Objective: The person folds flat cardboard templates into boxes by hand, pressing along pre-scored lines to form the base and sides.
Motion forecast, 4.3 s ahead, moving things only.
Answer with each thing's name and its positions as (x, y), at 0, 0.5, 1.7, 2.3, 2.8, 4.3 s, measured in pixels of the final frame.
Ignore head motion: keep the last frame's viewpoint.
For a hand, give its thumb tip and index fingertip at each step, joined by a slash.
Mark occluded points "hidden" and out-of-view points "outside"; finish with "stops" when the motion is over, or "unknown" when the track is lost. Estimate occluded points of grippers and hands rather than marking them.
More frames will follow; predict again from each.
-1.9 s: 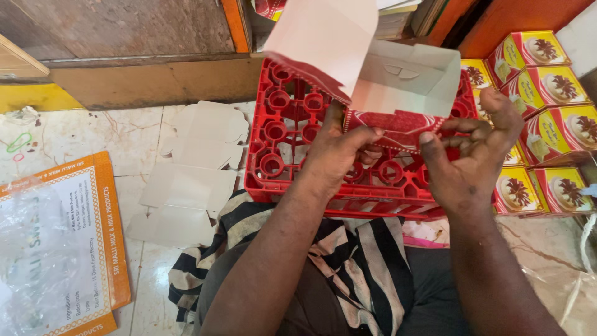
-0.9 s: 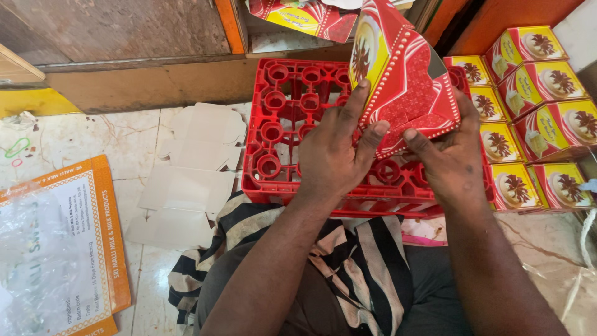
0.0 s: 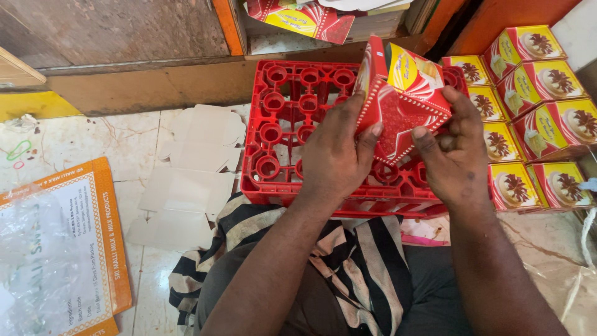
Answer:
red and yellow cardboard sweet box: (401, 101) (405, 98) (442, 113) (458, 112) (399, 142) (384, 125)
left hand: (380, 127)/(360, 96) (383, 128)/(363, 100) (392, 133)/(386, 125) (389, 140)/(403, 140) (390, 143)/(361, 102) (377, 136)/(370, 114)
right hand: (420, 129)/(449, 91) (423, 130)/(455, 92) (467, 130)/(500, 84) (476, 152)/(524, 91) (418, 177)/(440, 137) (420, 126)/(425, 102)

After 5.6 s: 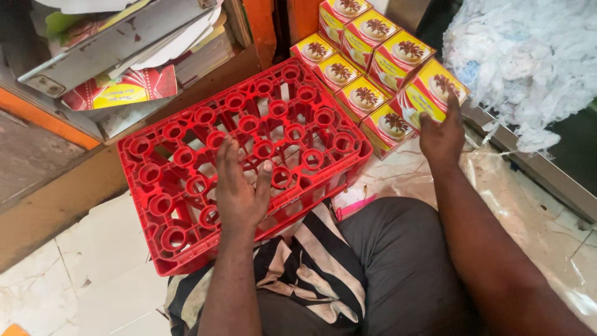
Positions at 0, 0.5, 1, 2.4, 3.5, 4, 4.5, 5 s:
red and yellow cardboard sweet box: (433, 93) (430, 91) (420, 86) (414, 90) (414, 98) stops
flat cardboard box template: (117, 266) (117, 266) (117, 266) (117, 266) (117, 266) (117, 266) (117, 266) (128, 283)
left hand: (269, 162)/(233, 141) (268, 165)/(245, 143) (267, 162)/(244, 144) (268, 168)/(252, 155) outside unknown
right hand: (425, 117)/(451, 92) (419, 113)/(451, 91) (416, 113)/(432, 86) (410, 123)/(409, 92) (304, 66)/(303, 45) (192, 187)/(195, 157) (192, 181)/(204, 158) (193, 187)/(202, 164)

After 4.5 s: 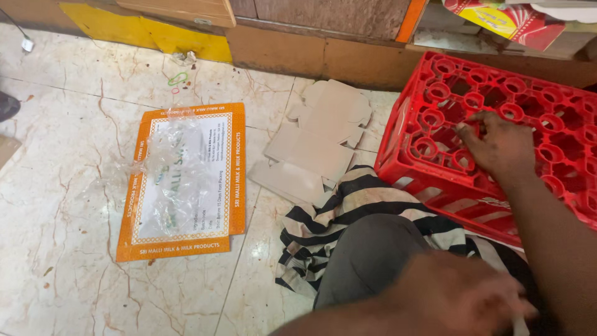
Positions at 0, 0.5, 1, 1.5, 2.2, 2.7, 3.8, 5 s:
flat cardboard box template: (311, 143) (314, 144) (323, 138) (332, 136) (584, 144) (564, 148) outside outside
right hand: (457, 127)/(477, 120) (455, 133)/(474, 122) (455, 140)/(471, 123) (461, 138)/(478, 120) outside outside outside (509, 170)/(514, 150)

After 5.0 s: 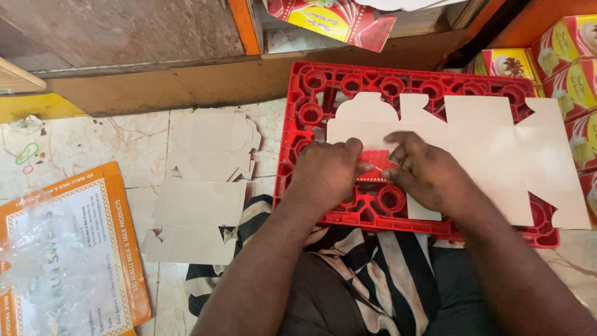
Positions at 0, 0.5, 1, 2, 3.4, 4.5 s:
flat cardboard box template: (462, 154) (467, 151) (465, 144) (447, 138) (435, 145) (411, 141)
left hand: (371, 167)/(350, 161) (367, 161)/(345, 121) (368, 177)/(353, 135) (376, 177)/(375, 160) (368, 167)/(366, 155) (371, 164)/(368, 155)
right hand: (386, 174)/(388, 148) (355, 235)/(363, 167) (378, 212)/(383, 159) (414, 226)/(405, 162) (374, 213)/(380, 158) (458, 209)/(447, 160)

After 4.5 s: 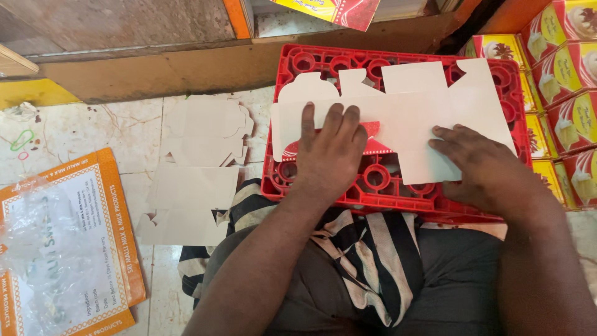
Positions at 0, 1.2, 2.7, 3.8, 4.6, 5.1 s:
flat cardboard box template: (396, 121) (397, 115) (394, 112) (384, 109) (342, 122) (338, 120)
left hand: (356, 144)/(353, 135) (387, 184)/(381, 141) (386, 187)/(376, 139) (332, 148)/(328, 123) (395, 181)/(384, 159) (392, 182)/(378, 159)
right hand: (443, 189)/(434, 142) (424, 138)/(428, 123) (389, 179)/(385, 136) (441, 176)/(459, 120) (435, 205)/(425, 153) (439, 149)/(442, 132)

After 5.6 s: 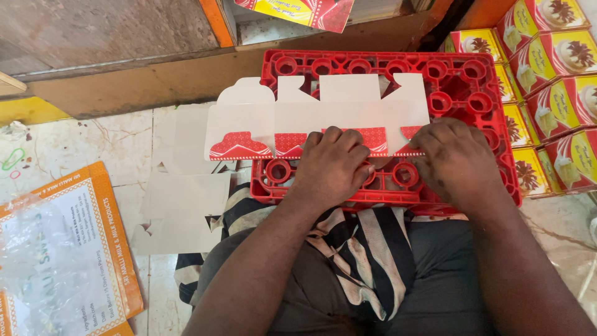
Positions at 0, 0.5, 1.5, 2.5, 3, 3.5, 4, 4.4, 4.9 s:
flat cardboard box template: (319, 123) (297, 132) (337, 107) (418, 111) (326, 125) (311, 124) (305, 127) (306, 123) (303, 123)
left hand: (369, 170)/(360, 157) (372, 175)/(370, 163) (440, 267)/(410, 186) (273, 113)/(277, 109) (259, 111)/(227, 89) (366, 164)/(366, 145) (369, 130)/(357, 122) (364, 127)/(342, 104) (362, 126)/(338, 106)
right hand: (417, 160)/(417, 142) (396, 164)/(410, 167) (428, 262)/(452, 235) (390, 235)/(418, 212) (421, 168)/(425, 133) (404, 157)/(401, 146) (386, 137)/(395, 124) (370, 170)/(375, 133) (389, 161)/(401, 130)

